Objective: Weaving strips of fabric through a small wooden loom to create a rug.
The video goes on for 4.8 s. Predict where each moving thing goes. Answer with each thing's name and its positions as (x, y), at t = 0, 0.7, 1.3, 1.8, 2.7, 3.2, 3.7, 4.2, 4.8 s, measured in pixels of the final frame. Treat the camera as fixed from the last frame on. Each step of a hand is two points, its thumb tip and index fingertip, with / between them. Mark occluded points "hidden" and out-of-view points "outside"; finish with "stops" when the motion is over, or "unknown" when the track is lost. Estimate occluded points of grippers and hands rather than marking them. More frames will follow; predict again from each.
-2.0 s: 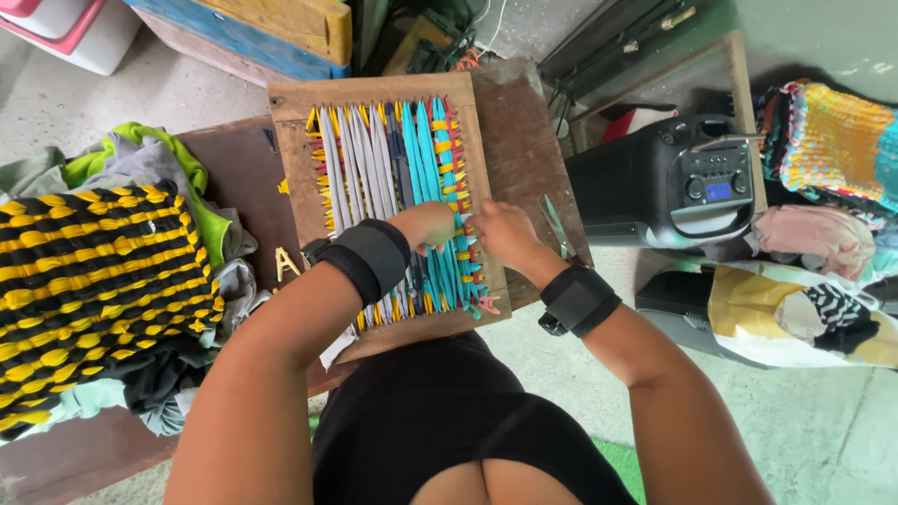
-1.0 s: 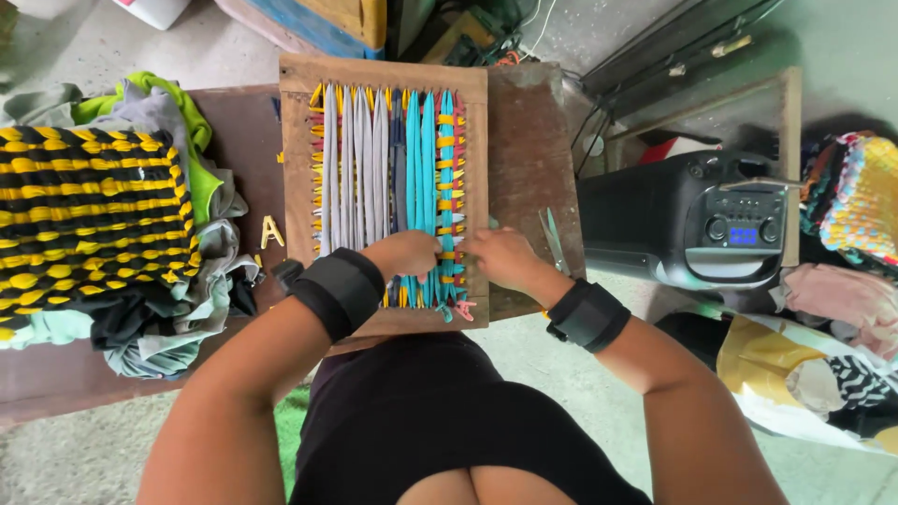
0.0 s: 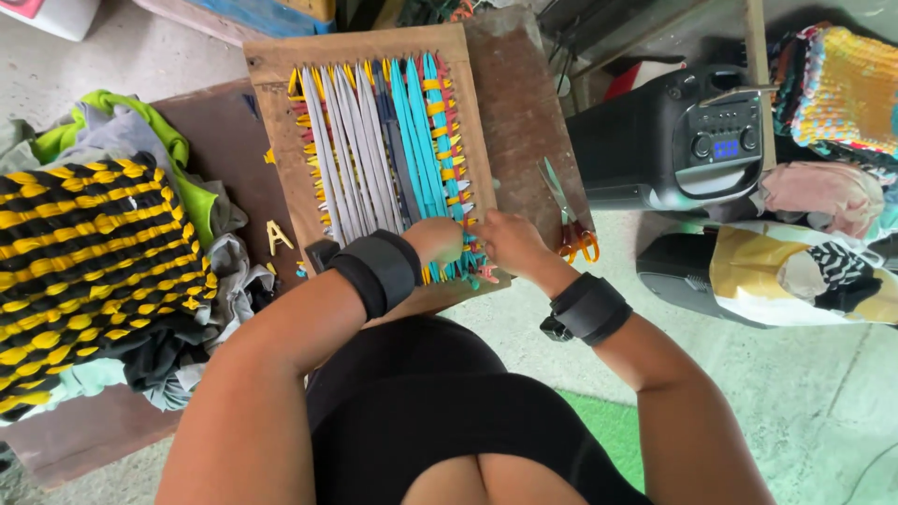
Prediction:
turquoise fabric strip: (429, 166) (429, 166) (429, 166) (426, 192) (423, 188) (419, 187) (425, 187) (431, 181) (430, 192)
left hand: (443, 261)/(443, 259) (434, 244)/(439, 240) (432, 206)/(420, 173) (419, 177)/(409, 139) (417, 171)/(412, 119) (414, 163)/(416, 127) (415, 152)/(428, 143) (416, 139)/(417, 137) (416, 154)/(416, 140)
right hand: (490, 246)/(469, 229) (491, 230)/(478, 222) (448, 106)/(443, 95) (433, 106)/(420, 92) (429, 119)/(421, 110) (432, 128)/(428, 115) (447, 169)/(440, 133) (451, 177)/(437, 132) (445, 177)/(435, 124)

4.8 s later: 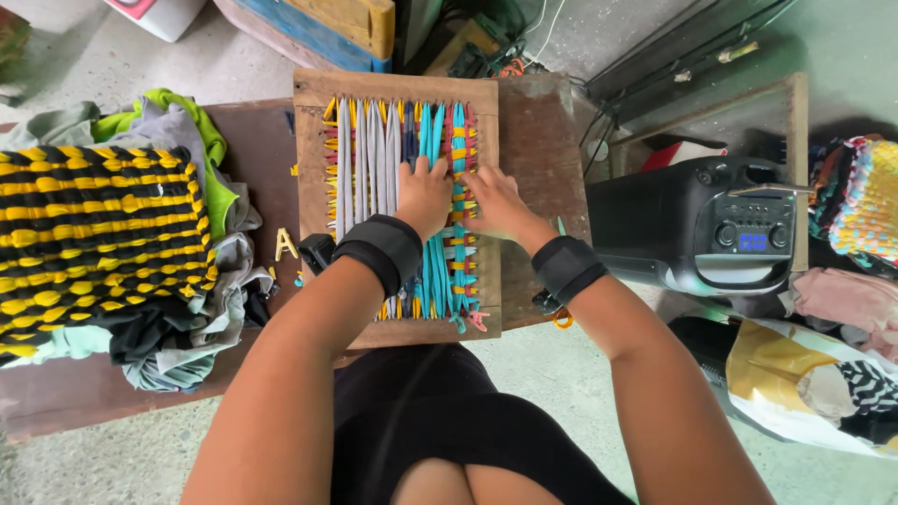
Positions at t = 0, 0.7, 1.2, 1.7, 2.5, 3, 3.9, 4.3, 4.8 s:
turquoise fabric strip: (436, 248) (436, 247) (440, 256) (436, 200) stops
left hand: (439, 201)/(442, 188) (438, 205)/(443, 181) (452, 242)/(444, 193) (436, 249)/(444, 190) (447, 254)/(449, 193) (452, 247)/(452, 190) (415, 316)/(445, 286) (419, 308)/(437, 292) (408, 311)/(438, 274)
right hand: (463, 227)/(462, 177) (464, 233)/(460, 174) (469, 238)/(460, 176) (469, 257)/(463, 188) (469, 263)/(459, 194) (468, 264)/(457, 196) (485, 285)/(454, 286) (482, 285)/(455, 286) (485, 288)/(454, 261)

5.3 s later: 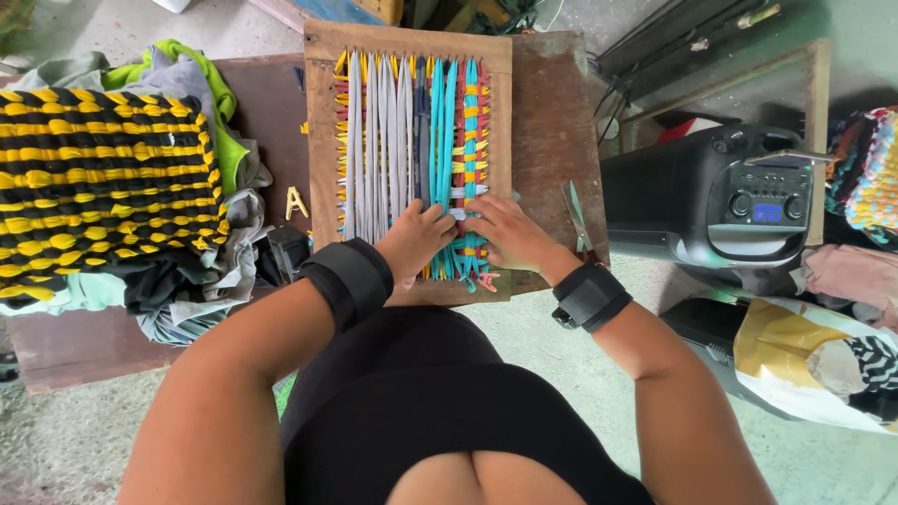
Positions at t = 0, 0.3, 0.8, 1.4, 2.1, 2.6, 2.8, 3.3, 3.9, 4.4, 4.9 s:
left hand: (405, 282)/(449, 227) (402, 281)/(437, 234) (420, 278)/(446, 232) (424, 279)/(444, 240) (424, 272)/(441, 236) (429, 262)/(439, 242) (432, 257)/(439, 238) (430, 259)/(437, 243) (430, 283)/(453, 258) (435, 279)/(459, 257) (441, 275)/(460, 255)
right hand: (492, 251)/(468, 225) (489, 253)/(471, 228) (493, 254)/(467, 237) (468, 250)/(470, 236) (472, 186)/(465, 176) (476, 159)/(455, 155) (485, 139)/(459, 132) (482, 108)/(476, 102) (502, 301)/(484, 262) (497, 283)/(506, 271) (460, 281)/(467, 277)

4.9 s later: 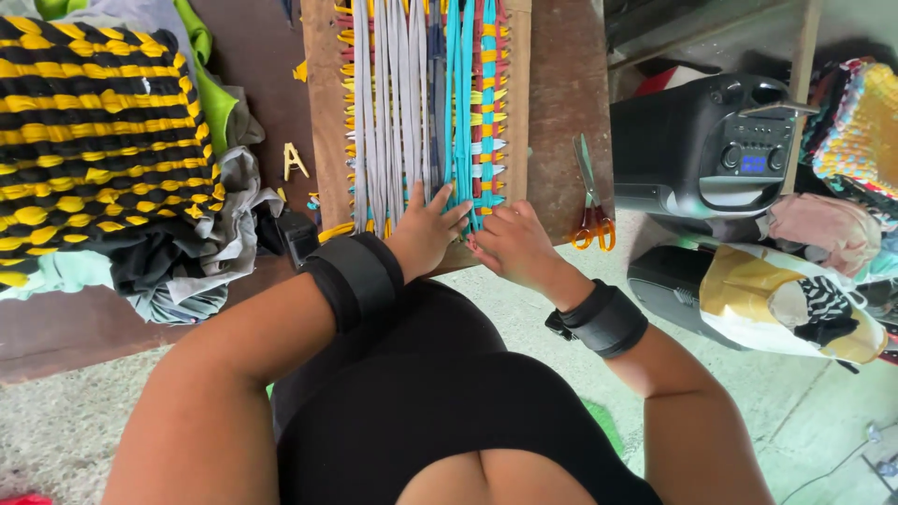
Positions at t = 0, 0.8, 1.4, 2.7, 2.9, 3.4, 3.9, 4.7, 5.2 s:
pink clothespin: (489, 251) (467, 260) (467, 260) (467, 260) (467, 260) hidden hidden hidden hidden
turquoise fabric strip: (466, 112) (466, 112) (471, 113) (517, 132) (483, 173) (487, 258) (456, 247) stops
left hand: (446, 241)/(465, 219) (464, 239)/(476, 221) (464, 244)/(464, 235) (484, 252)/(459, 230) (476, 220)/(475, 215) (495, 257)/(488, 249) (456, 263)/(456, 256) (440, 254)/(441, 257) (441, 262)/(437, 265)
right hand: (474, 251)/(482, 247) (520, 140)/(520, 130) (486, 14)/(482, 6) (518, 41)/(497, 41) (545, 125)/(529, 132) (520, 259)/(507, 255) (470, 235)/(459, 227) (467, 226)/(467, 219) (468, 225)/(471, 223)

